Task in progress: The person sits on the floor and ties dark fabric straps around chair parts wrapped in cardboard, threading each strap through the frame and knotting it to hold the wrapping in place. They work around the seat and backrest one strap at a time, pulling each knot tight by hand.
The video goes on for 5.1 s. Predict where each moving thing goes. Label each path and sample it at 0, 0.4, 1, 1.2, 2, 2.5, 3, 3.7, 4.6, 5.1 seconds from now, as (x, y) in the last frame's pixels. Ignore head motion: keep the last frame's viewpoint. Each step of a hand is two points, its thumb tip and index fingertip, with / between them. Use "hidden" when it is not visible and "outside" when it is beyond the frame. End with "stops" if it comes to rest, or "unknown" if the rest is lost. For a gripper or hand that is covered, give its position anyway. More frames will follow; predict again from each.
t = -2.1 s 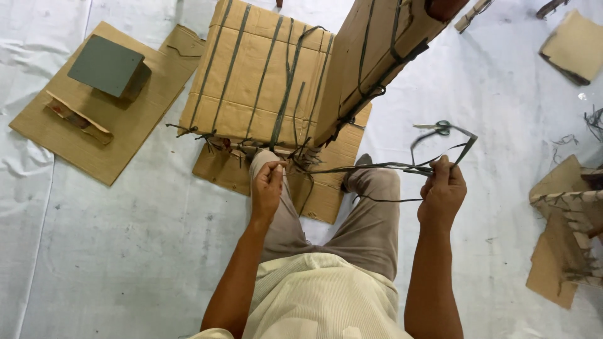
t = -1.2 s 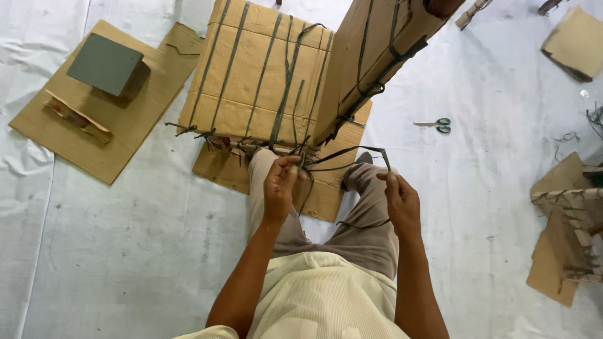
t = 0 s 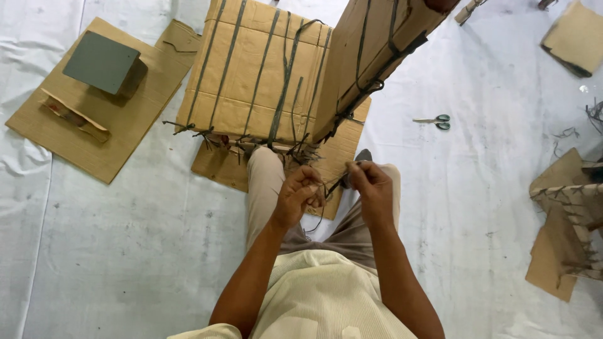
dark fabric strap: (334, 186) (357, 164) (322, 179) (323, 183) (334, 196) (379, 166) (354, 192) outside outside (355, 26)
left hand: (314, 187)/(318, 182) (317, 186)/(316, 172) (321, 172)/(336, 179) (298, 163)/(311, 163) (327, 201)/(329, 193) (260, 159)/(261, 152) (336, 190)/(344, 183) (369, 37)/(377, 34) outside (342, 49)/(344, 39)
right hand: (353, 167)/(349, 170) (395, 149)/(391, 142) (340, 179)/(338, 160) (337, 186)/(330, 186) (351, 194)/(351, 191) (424, 175)/(422, 169) (369, 193)/(367, 185) (574, 13)/(549, 28) outside/(397, 4) (408, 109)/(403, 117)

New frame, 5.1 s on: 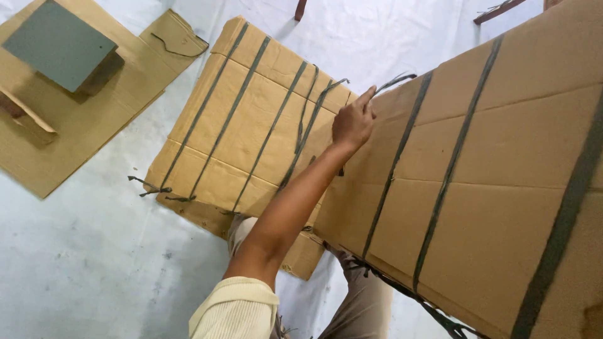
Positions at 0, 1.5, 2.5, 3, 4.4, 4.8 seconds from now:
dark fabric strap: (394, 81) (360, 131) (357, 142) (356, 144) (362, 136) (361, 145)
left hand: (369, 102)/(375, 88) (320, 189)/(320, 192) (320, 230)/(322, 228) (322, 234)/(319, 231) (319, 239)/(323, 237) (314, 235)/(320, 237)
right hand: (424, 203)/(415, 204) (333, 245)/(328, 237) (315, 264)/(313, 256) (304, 270)/(302, 264) (334, 213)/(333, 208) (332, 228)/(333, 216)

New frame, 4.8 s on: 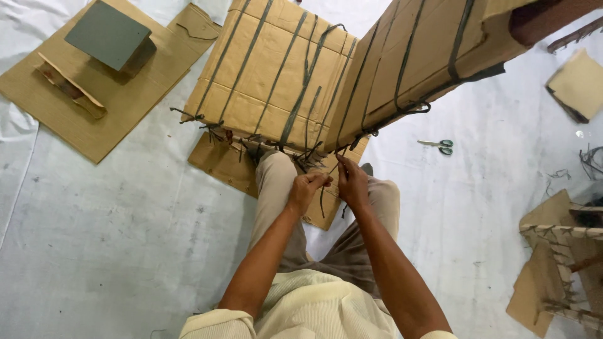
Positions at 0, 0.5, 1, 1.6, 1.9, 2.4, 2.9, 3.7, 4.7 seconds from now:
left hand: (325, 176)/(331, 180) (310, 158)/(320, 161) (333, 150)/(337, 155) (338, 155)/(337, 157) (330, 161)/(322, 167) (312, 139)/(318, 145) (301, 122)/(310, 132) (320, 128)/(314, 137) (338, 155)/(336, 152)
right hand: (340, 164)/(339, 155) (338, 163)/(339, 159) (340, 160)/(342, 162) (339, 161)/(339, 159) (340, 163)/(339, 165) (338, 165)/(336, 159) (348, 167)/(345, 165) (362, 159)/(360, 159) (358, 173)/(353, 160)

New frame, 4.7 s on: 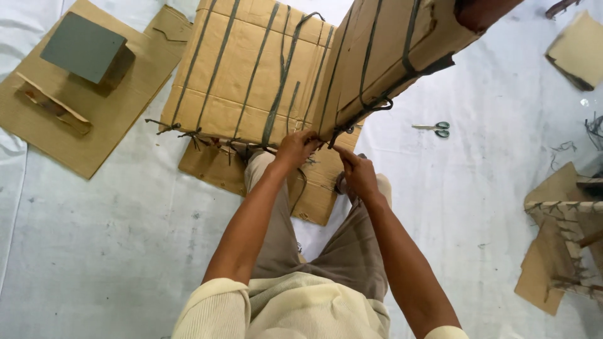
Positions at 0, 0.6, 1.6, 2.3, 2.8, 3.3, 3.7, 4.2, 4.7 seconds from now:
left hand: (320, 141)/(319, 137) (325, 156)/(327, 158) (318, 163)/(320, 156) (324, 142)/(327, 146) (323, 144)/(325, 147) (322, 150)/(321, 144) (321, 152)/(317, 152) (320, 147)/(315, 147) (321, 147)/(316, 147)
right hand: (341, 157)/(335, 144) (323, 172)/(321, 166) (324, 153)/(323, 149) (326, 151)/(327, 148) (328, 144)/(331, 142) (325, 152)/(327, 147) (331, 151)/(337, 153) (343, 142)/(342, 147) (338, 150)/(334, 153)

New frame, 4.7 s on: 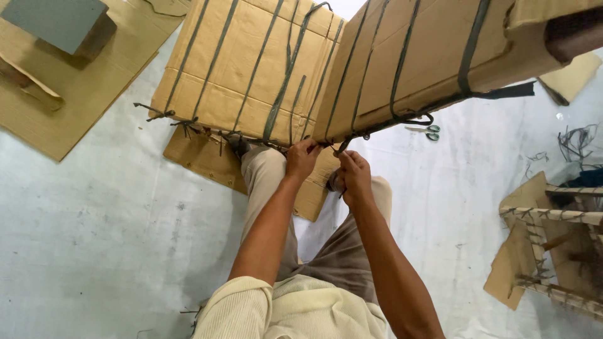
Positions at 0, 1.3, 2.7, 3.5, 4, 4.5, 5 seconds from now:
dark fabric strap: (342, 79) (350, 70) (348, 71) (342, 81) stops
dark fabric strap: (291, 119) (291, 119) (291, 119) (291, 119) (319, 178) (310, 214) (313, 231)
left hand: (322, 146)/(316, 145) (323, 153)/(318, 145) (312, 156)/(310, 138) (307, 153)/(303, 142) (311, 177)/(314, 172) (307, 195)/(308, 184) (312, 213)/(316, 209)
right hand: (343, 153)/(338, 155) (357, 121)/(357, 121) (360, 115)/(356, 118) (337, 176)/(336, 171) (318, 200)/(324, 183) (312, 210)/(309, 211) (316, 209)/(313, 210)

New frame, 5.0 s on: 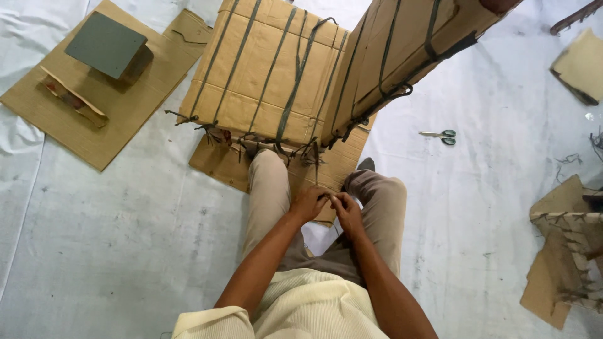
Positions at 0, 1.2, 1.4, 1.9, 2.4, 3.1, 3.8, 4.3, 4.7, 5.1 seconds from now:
dark fabric strap: (325, 191) (321, 217) (320, 225) (324, 226) (325, 182) (352, 70) outside hidden hidden hidden
left hand: (328, 197)/(332, 194) (314, 199)/(311, 199) (314, 202)/(310, 203) (316, 222)/(324, 209) (314, 196)/(310, 195) (294, 138)/(289, 149) (326, 70)/(331, 53) outside outside outside
right hand: (333, 197)/(331, 199) (326, 208)/(326, 207) (326, 213)/(324, 215) (326, 221)/(325, 224) (329, 204)/(329, 213) (367, 195)/(371, 205) (391, 108)/(388, 106) outside outside outside

